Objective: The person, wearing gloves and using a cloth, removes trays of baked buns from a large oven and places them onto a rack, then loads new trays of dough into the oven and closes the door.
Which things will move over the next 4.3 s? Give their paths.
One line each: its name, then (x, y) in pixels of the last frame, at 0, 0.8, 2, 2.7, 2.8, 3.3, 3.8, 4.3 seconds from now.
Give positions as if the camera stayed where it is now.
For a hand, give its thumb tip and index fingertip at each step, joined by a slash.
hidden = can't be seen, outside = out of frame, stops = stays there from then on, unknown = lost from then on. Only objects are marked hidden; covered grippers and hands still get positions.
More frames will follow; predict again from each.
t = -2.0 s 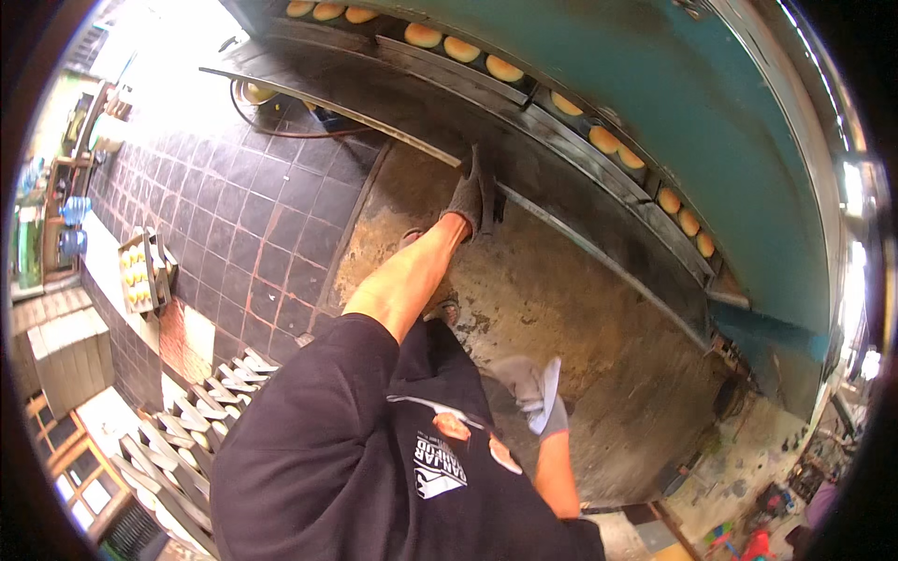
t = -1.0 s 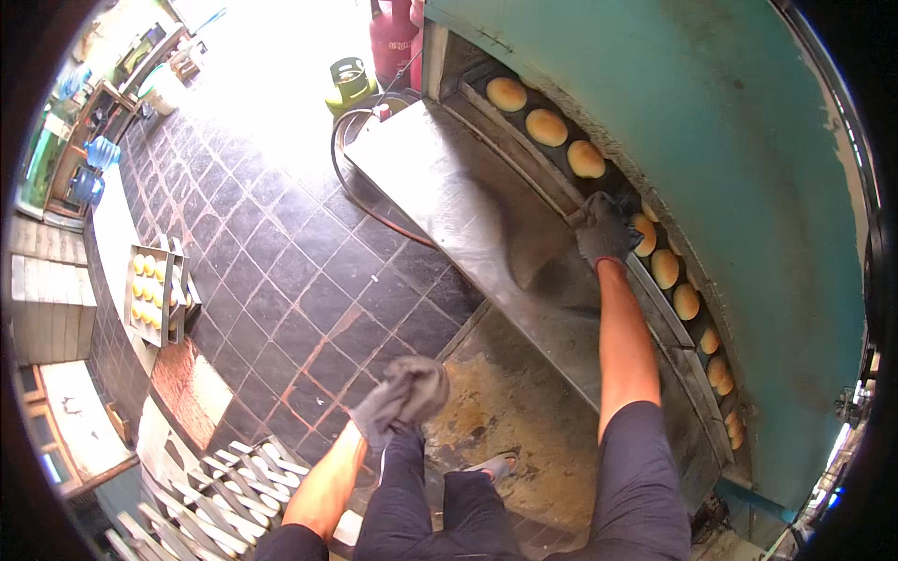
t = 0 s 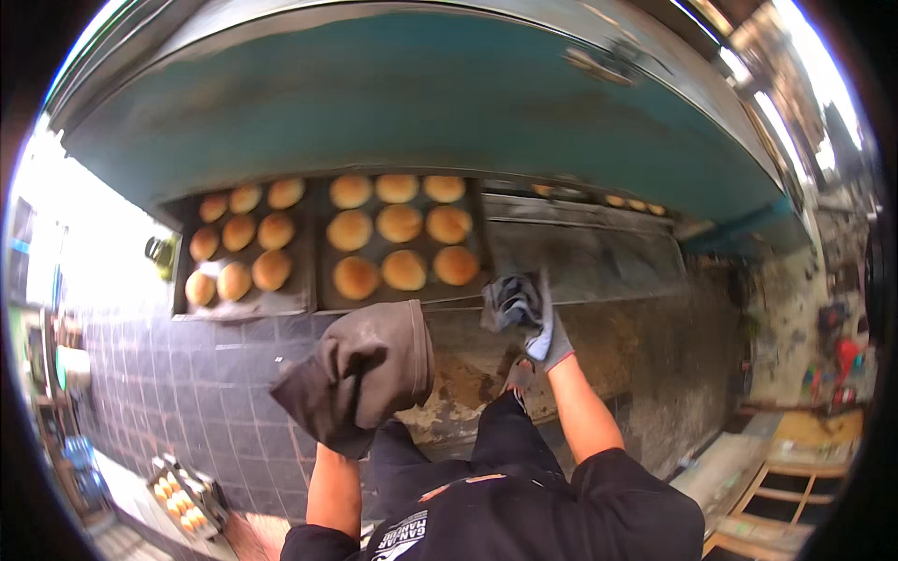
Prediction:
metal tray of golden buns: (540, 194) (540, 194) (556, 222) (547, 203) stops
metal tray of golden buns: (636, 206) (643, 233) (648, 244) stops
dark brown cloth: (362, 367) (591, 366) (587, 435) outside outside outside outside (153, 485)
light grey-blue cloth: (516, 304) (602, 248) (549, 281) (528, 457) (523, 488) (379, 533) (222, 496) (221, 417)
left hand: (339, 366)/(340, 342) (593, 375)/(591, 358) (598, 439)/(584, 427) (520, 550)/(493, 549) outside outside outside (159, 482)/(149, 469)
right hand: (518, 308)/(520, 272) (589, 242)/(593, 236) (563, 247)/(546, 254) (525, 451)/(511, 452) (520, 482)/(498, 483) (379, 542)/(364, 537) (204, 495)/(192, 485) (212, 415)/(213, 414)

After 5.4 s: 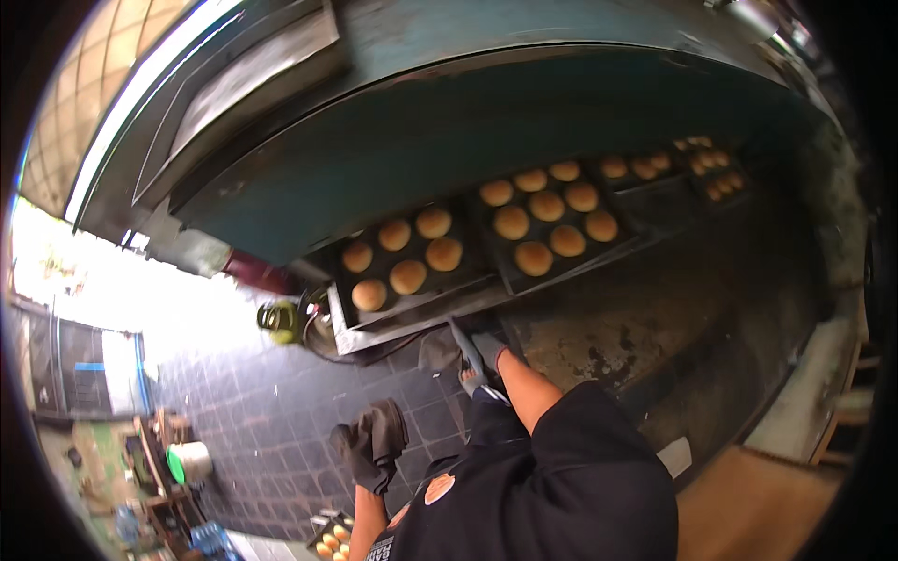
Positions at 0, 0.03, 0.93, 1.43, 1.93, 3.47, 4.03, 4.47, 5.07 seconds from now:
upper oven door: (561, 112) (561, 112) (561, 112) (561, 112) (561, 112) (561, 112) (561, 112) (561, 112) (620, 108)
dark brown cloth: (376, 438) (383, 440) (473, 485) (680, 424) (697, 368) (776, 424) (744, 411) (724, 322) (691, 99)
light grey-blue cloth: (453, 353) (462, 351) (618, 463) (674, 461) hidden (791, 347) (775, 342) (745, 231) (690, 64)
left hand: (345, 428)/(370, 419) (351, 429)/(377, 424) (458, 461)/(478, 474) (687, 405)/(673, 432) (704, 354)/(702, 349) (780, 420)/(779, 408) (755, 404)/(742, 388) (727, 312)/(722, 294) (698, 80)/(700, 82)
right hand: (461, 330)/(457, 330) (469, 335)/(465, 335) (625, 455)/(620, 449) (685, 456)/(682, 447) (714, 467)/(706, 465) (793, 345)/(790, 336) (776, 325)/(769, 336) (758, 221)/(737, 222) (690, 58)/(688, 57)

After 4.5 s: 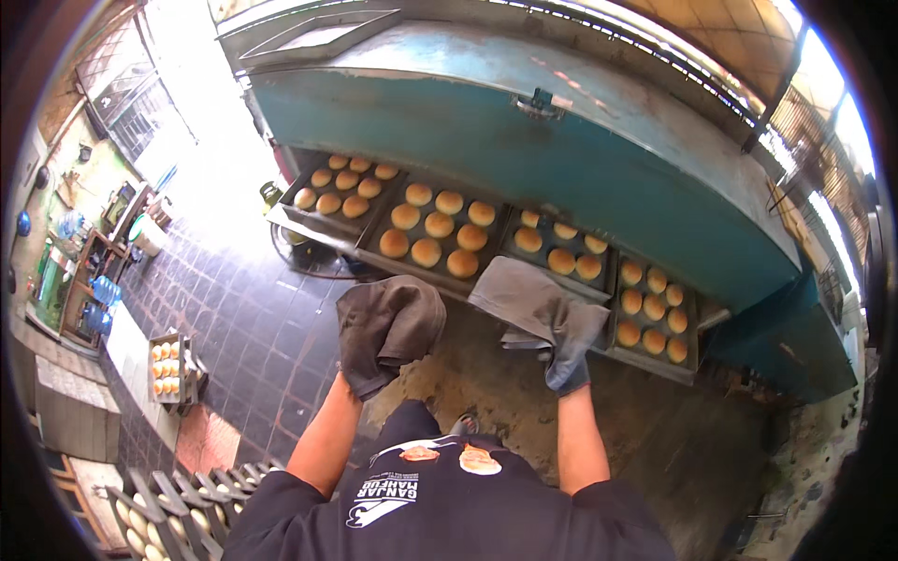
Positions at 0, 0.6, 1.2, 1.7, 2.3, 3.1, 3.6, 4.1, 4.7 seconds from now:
upper oven door: (519, 161) (526, 157) (515, 186) (468, 236) (329, 217) stops
metal tray of golden buns: (344, 185) (344, 185) (344, 185) hidden hidden (294, 234) (248, 307) (234, 265) (287, 155)
metal tray of golden buns: (436, 229) (436, 229) (436, 229) hidden hidden (403, 283) (378, 390) (389, 363) (423, 186)
dark brown cloth: (393, 323) (499, 128) (506, 219) (474, 306) (332, 263) (310, 296) (249, 395) (235, 361) (287, 220)
light grey-blue cloth: (539, 309) (560, 118) (515, 359) (468, 454) (412, 309) (389, 356) (361, 474) (365, 464) (409, 274)
left hand: (404, 318)/(410, 297) (519, 114)/(525, 118) (526, 222)/(527, 223) (481, 282)/(487, 292) (339, 242)/(344, 249) (306, 278)/(310, 279) (246, 377)/(251, 378) (234, 340)/(238, 340) (285, 199)/(288, 201)
right hand: (563, 307)/(540, 298) (553, 108)/(572, 117) (552, 356)/(538, 346) (485, 451)/(474, 444) (424, 299)/(423, 298) (401, 333)/(396, 338) (375, 459)/(373, 452) (384, 448)/(384, 439) (431, 239)/(430, 243)

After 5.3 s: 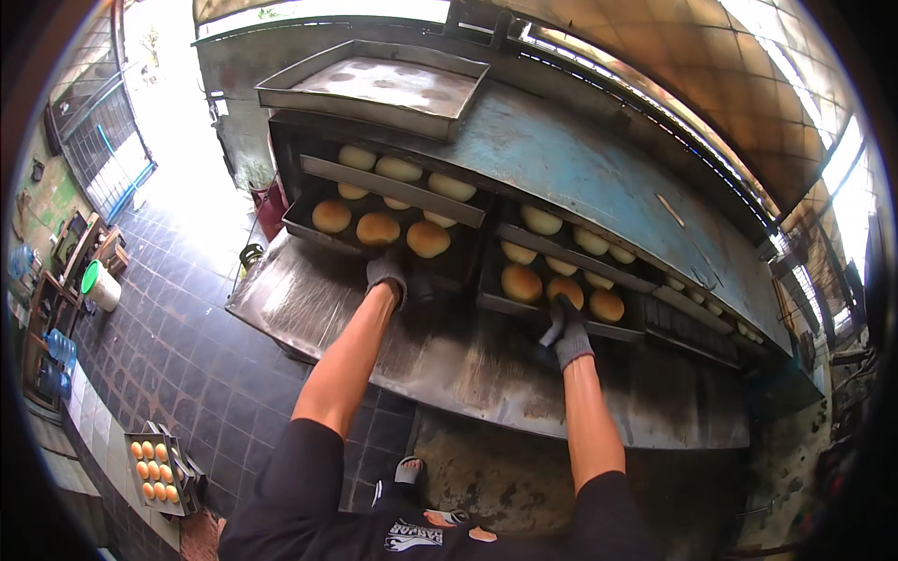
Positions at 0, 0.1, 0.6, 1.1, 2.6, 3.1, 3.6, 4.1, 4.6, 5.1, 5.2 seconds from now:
metal tray of golden buns: (389, 213) (395, 213) (428, 217) hidden (400, 211) stops
metal tray of golden buns: (563, 278) (564, 274) (584, 289) hidden (560, 269) stops
metal tray of golden buns: hidden hidden hidden hidden (613, 452) (606, 531) (687, 505) (677, 388) (667, 337) (659, 317) (666, 329)
metal tray of golden buns: hidden hidden hidden hidden (674, 462) (685, 525) (744, 494) (747, 417) (728, 362) stops
dark brown cloth: (401, 273) (408, 261) (450, 254) (591, 510) (596, 487) outside (640, 547) (652, 440) (656, 374) (662, 337) (665, 350)
light grey-blue cloth: (550, 334) (552, 324) (566, 319) (607, 540) (648, 505) outside (707, 533) (720, 456) (703, 396) (713, 367) (716, 376)
left hand: (396, 246)/(398, 250) (411, 233)/(412, 237) (460, 237)/(450, 224) (597, 510)/(599, 494) (600, 467)/(602, 478) outside (660, 532)/(648, 532) (660, 430)/(651, 424) (666, 354)/(650, 361) (667, 317)/(656, 313) (676, 330)/(669, 333)
right hand: (555, 296)/(551, 297) (555, 285)/(550, 284) (580, 300)/(569, 295) (619, 531)/(612, 519) (659, 489)/(653, 489) outside (724, 519)/(715, 521) (734, 435)/(731, 441) (719, 371)/(714, 369) (720, 350)/(717, 341) (727, 368)/(728, 354)

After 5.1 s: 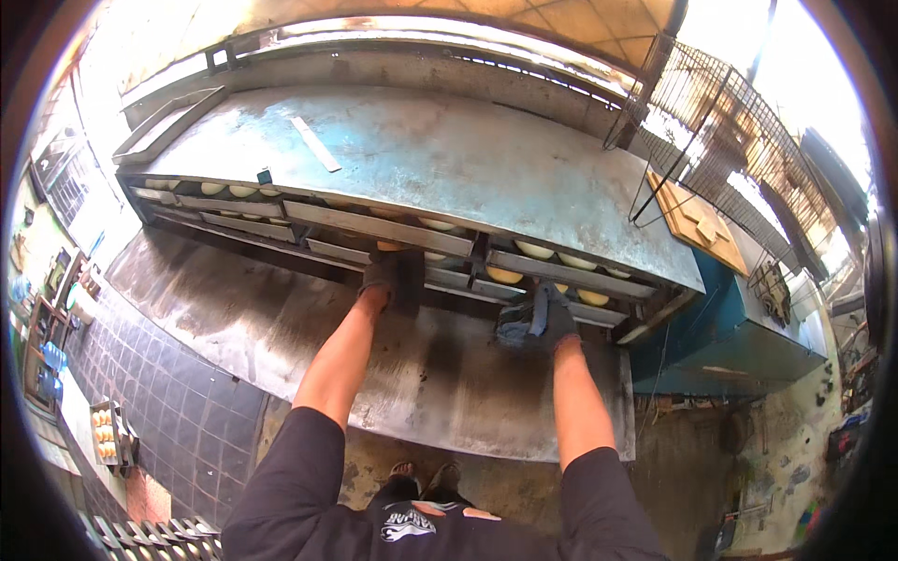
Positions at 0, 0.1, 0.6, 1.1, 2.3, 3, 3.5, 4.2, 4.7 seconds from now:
metal tray of golden buns: (547, 290) (538, 298) (535, 276) stops
metal tray of pale dough buns: (382, 219) (382, 219) (375, 220) (365, 236) (306, 531) (359, 368) (392, 283) (392, 282) hidden
metal tray of pale dough buns: (572, 266) (572, 266) (560, 264) (565, 297) (484, 554) (502, 402) (507, 311) (502, 307) hidden
dark brown cloth: (401, 278) (389, 291) (404, 248) (406, 287) outside (367, 444) hidden hidden outside
light grey-blue cloth: (525, 318) (526, 330) (542, 288) (535, 336) outside (466, 462) hidden hidden outside
left hand: (390, 248)/(387, 248) (393, 261)/(403, 270) (388, 209)/(409, 217) (394, 266)/(402, 263) outside (370, 417)/(373, 417) (371, 379)/(379, 382) (384, 371)/(394, 373) (275, 555)/(295, 553)
right hand: (528, 289)/(527, 278) (543, 316)/(551, 296) (564, 257)/(556, 245) (566, 308)/(560, 312) outside (485, 437)/(482, 430) (487, 421)/(483, 416) (486, 420)/(483, 414) (391, 553)/(384, 543)

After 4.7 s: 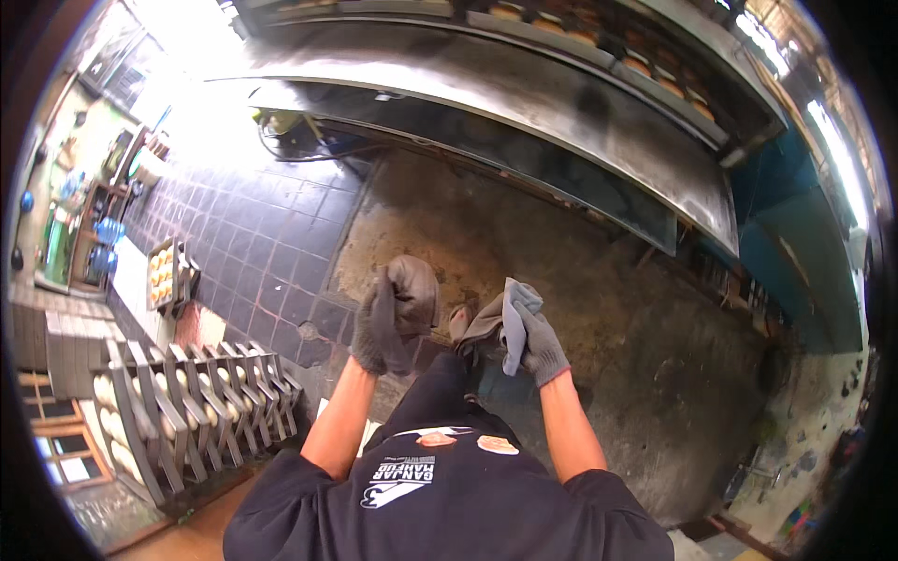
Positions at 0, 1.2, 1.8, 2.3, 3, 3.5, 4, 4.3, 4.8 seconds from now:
metal tray of pale dough buns: outside outside outside outside (178, 146) (205, 158) (259, 115) (271, 117) hidden
metal tray of pale dough buns: outside outside outside outside (239, 159) (280, 171) (350, 125) (353, 124) hidden
dark brown cloth: (406, 306) (180, 79) outside (286, 20) (165, 229) (194, 230) (252, 168) (272, 151) (280, 143)
light grey-blue cloth: (502, 320) (280, 32) (405, 1) (356, 26) (208, 269) (248, 258) (323, 181) (331, 159) (344, 154)
left hand: (380, 286)/(406, 286) (189, 73)/(188, 64) outside (280, 12)/(282, 14) (168, 215)/(166, 217) (195, 214)/(194, 216) (253, 155)/(252, 156) (279, 143)/(280, 145) (295, 130)/(299, 132)
right hand: (517, 302)/(506, 295) (288, 12)/(276, 25) outside (367, 2)/(361, 10) (217, 244)/(223, 252) (262, 235)/(263, 240) (337, 161)/(333, 166) (349, 141)/(341, 143) (365, 124)/(358, 126)

